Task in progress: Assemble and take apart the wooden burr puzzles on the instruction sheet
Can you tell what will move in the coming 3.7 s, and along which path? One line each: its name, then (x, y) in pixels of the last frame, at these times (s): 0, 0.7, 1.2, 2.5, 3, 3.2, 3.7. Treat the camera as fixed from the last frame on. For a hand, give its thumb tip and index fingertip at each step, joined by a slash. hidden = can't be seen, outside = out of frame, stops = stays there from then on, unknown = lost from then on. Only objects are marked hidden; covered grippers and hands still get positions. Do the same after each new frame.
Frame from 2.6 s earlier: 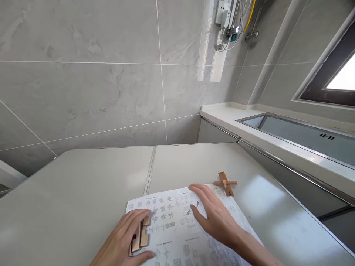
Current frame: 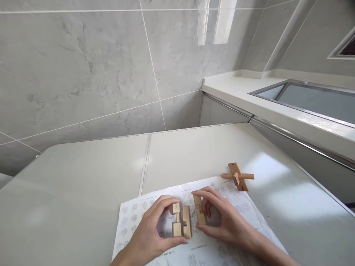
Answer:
light wooden puzzle piece with narrow neck: (176, 219) (177, 217) (179, 221) (183, 213) (180, 210) (181, 210) (185, 207)
light wooden puzzle piece with wide notch: (199, 210) (200, 208) (200, 226) (198, 209) (194, 213) (192, 216) (188, 217)
left hand: (187, 240)/(180, 204) (186, 234)/(182, 202) (191, 240)/(183, 204) (187, 219)/(189, 234) (184, 216)/(186, 226) (187, 219)/(189, 221) (189, 222)/(190, 223)
right hand: (203, 223)/(191, 196) (203, 218)/(191, 195) (200, 265)/(188, 209) (195, 229)/(186, 211) (195, 224)/(190, 207) (194, 225)/(194, 224) (194, 223)/(190, 216)

